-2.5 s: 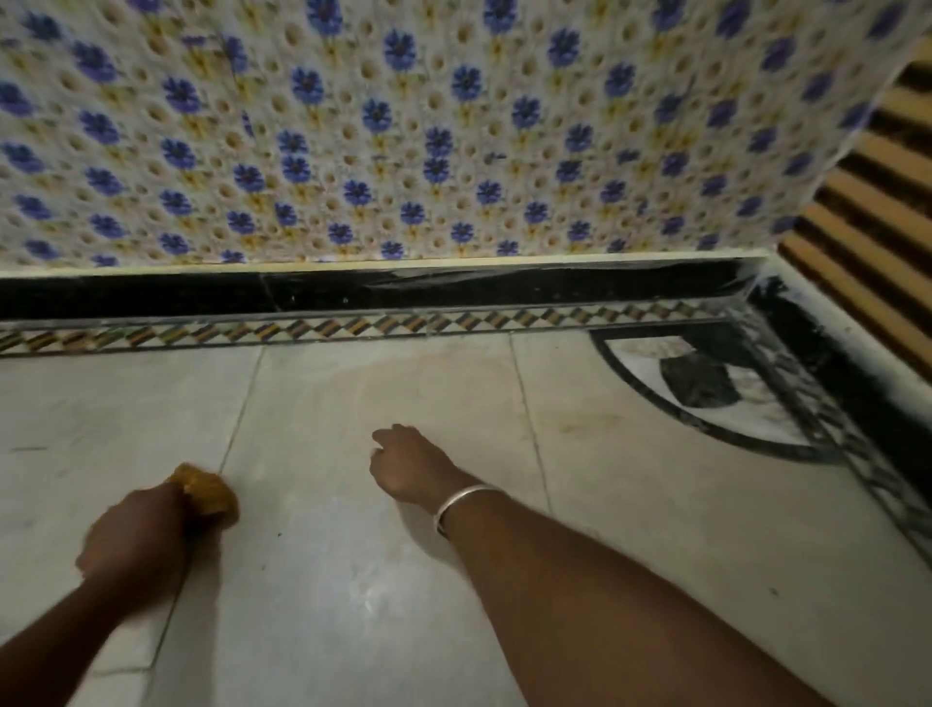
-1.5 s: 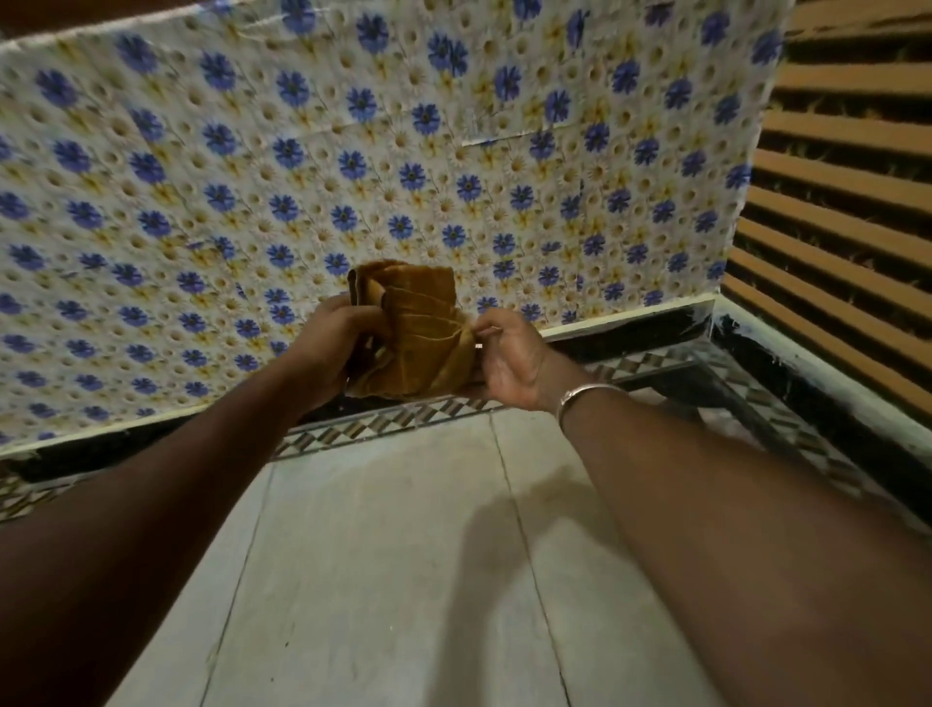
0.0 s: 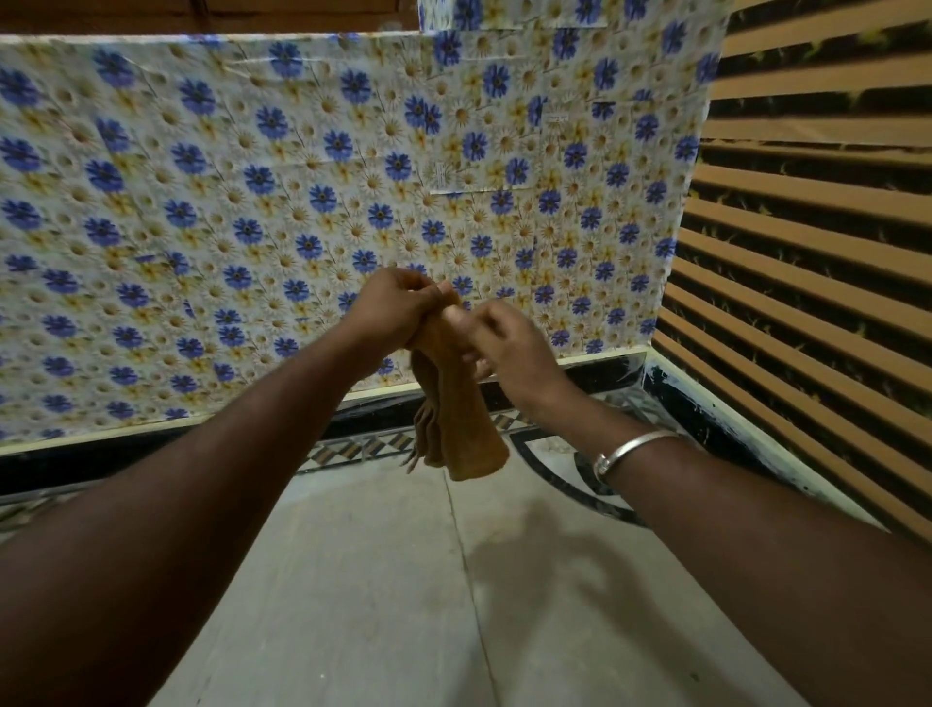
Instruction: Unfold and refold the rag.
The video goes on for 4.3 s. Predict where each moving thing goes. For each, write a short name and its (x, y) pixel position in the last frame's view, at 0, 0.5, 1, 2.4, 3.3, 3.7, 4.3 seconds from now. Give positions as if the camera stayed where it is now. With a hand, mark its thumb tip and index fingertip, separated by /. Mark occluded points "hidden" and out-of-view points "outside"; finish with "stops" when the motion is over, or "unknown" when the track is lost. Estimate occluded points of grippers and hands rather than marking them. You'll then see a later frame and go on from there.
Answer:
orange patterned rag: (453, 399) (433, 430) (450, 432) (483, 410) (481, 437) (494, 367) (514, 387)
left hand: (448, 284)/(448, 302) (409, 311)/(413, 319) (417, 333)/(419, 339) (489, 421)/(464, 362) (470, 418)/(484, 392) (462, 351)/(476, 354) (458, 344)/(489, 361)
right hand: (448, 315)/(465, 325) (478, 410)/(419, 403) (508, 422)/(453, 357) (479, 336)/(476, 339) (500, 403)/(487, 392) (520, 346)/(509, 332) (552, 354)/(529, 338)

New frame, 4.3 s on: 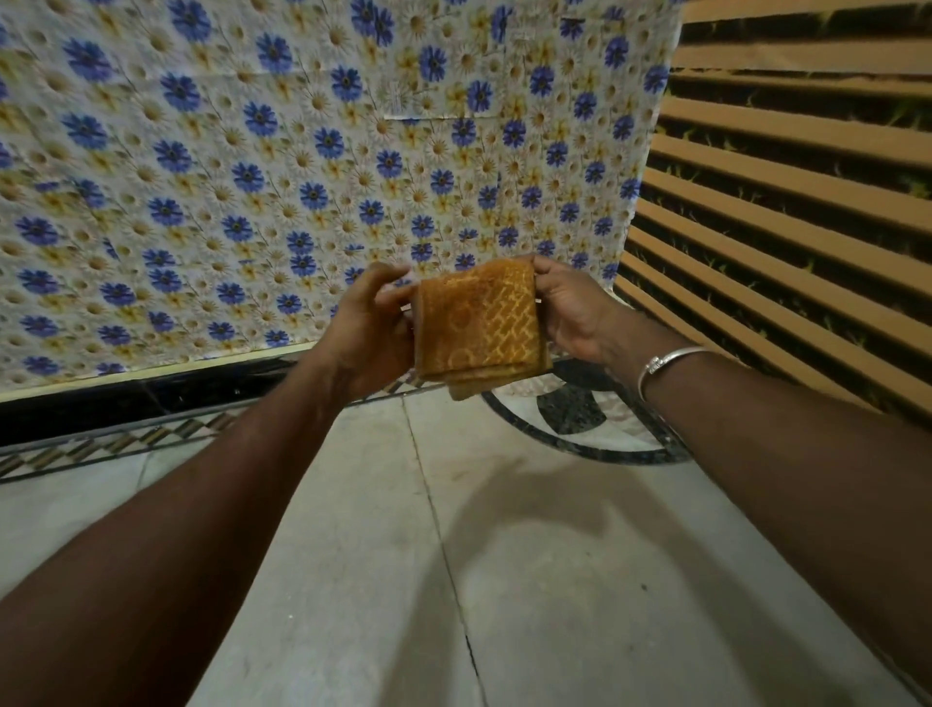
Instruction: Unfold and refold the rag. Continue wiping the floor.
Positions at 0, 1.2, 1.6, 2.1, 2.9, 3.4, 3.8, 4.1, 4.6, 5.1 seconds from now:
orange patterned rag: (479, 324) (541, 438) (515, 439) (459, 423) (338, 438) (218, 450) (201, 449) (232, 448) (152, 460) (3, 526)
left hand: (419, 278)/(453, 296) (571, 430)/(561, 404) (554, 436)/(520, 404) (493, 418)/(465, 390) (372, 422)/(335, 406) (243, 424)/(202, 423) (245, 421)/(190, 421) (276, 427)/(225, 416) (196, 432)/(141, 432) (60, 484)/outside
right hand: (518, 290)/(494, 273) (591, 434)/(603, 410) (574, 436)/(590, 412) (501, 445)/(512, 419) (370, 431)/(387, 405) (305, 449)/(327, 422) (296, 454)/(322, 422) (292, 457)/(306, 424) (272, 456)/(293, 426) (184, 491)/(211, 452)

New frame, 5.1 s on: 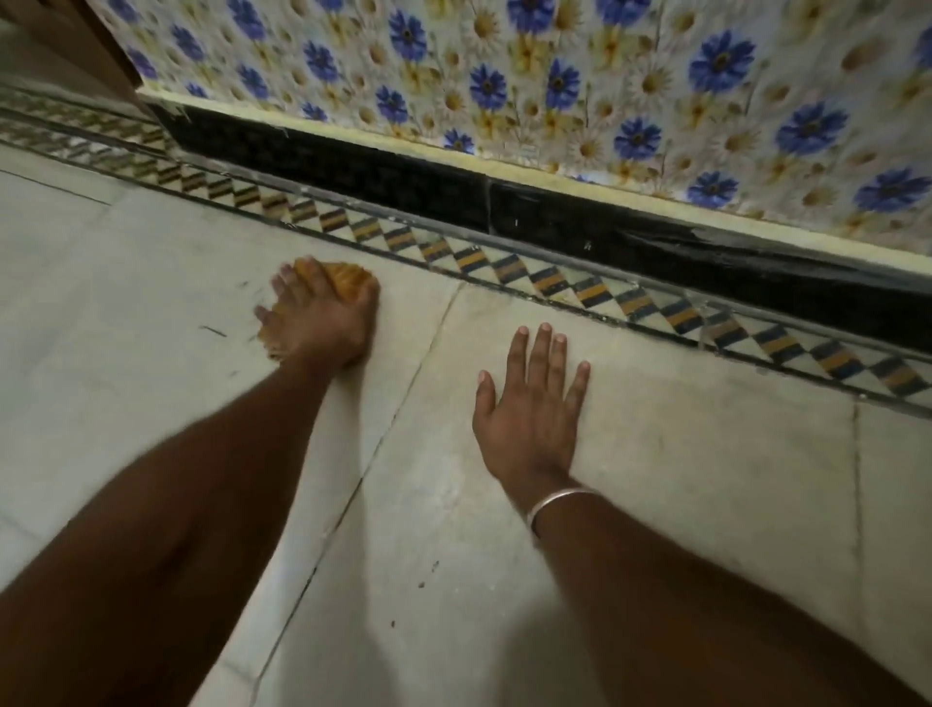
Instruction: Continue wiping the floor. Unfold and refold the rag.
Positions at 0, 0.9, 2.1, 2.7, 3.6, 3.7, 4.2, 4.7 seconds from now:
orange patterned rag: (317, 303) (271, 365) (716, 546) outside outside outside outside outside
left hand: (372, 283)/(307, 266) (317, 334)/(245, 328) (654, 452)/(673, 442) unknown
right hand: (488, 374)/(530, 331) (473, 386)/(499, 337) (819, 518)/(786, 439) unknown

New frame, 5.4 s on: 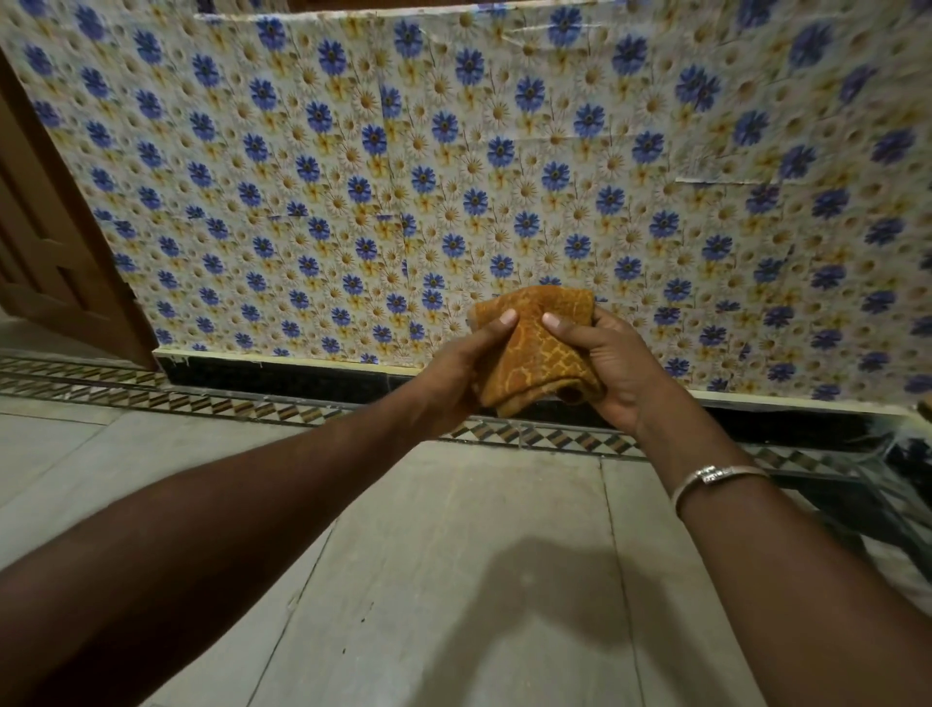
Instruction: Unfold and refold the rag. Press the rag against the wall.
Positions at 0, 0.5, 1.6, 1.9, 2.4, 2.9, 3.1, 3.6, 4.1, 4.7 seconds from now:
orange patterned rag: (534, 347) (533, 334) outside outside hidden hidden hidden outside outside outside
left hand: (510, 317)/(520, 332) (493, 277)/(497, 299) outside outside unknown
right hand: (542, 321)/(540, 310) (556, 311)/(584, 301) outside outside unknown

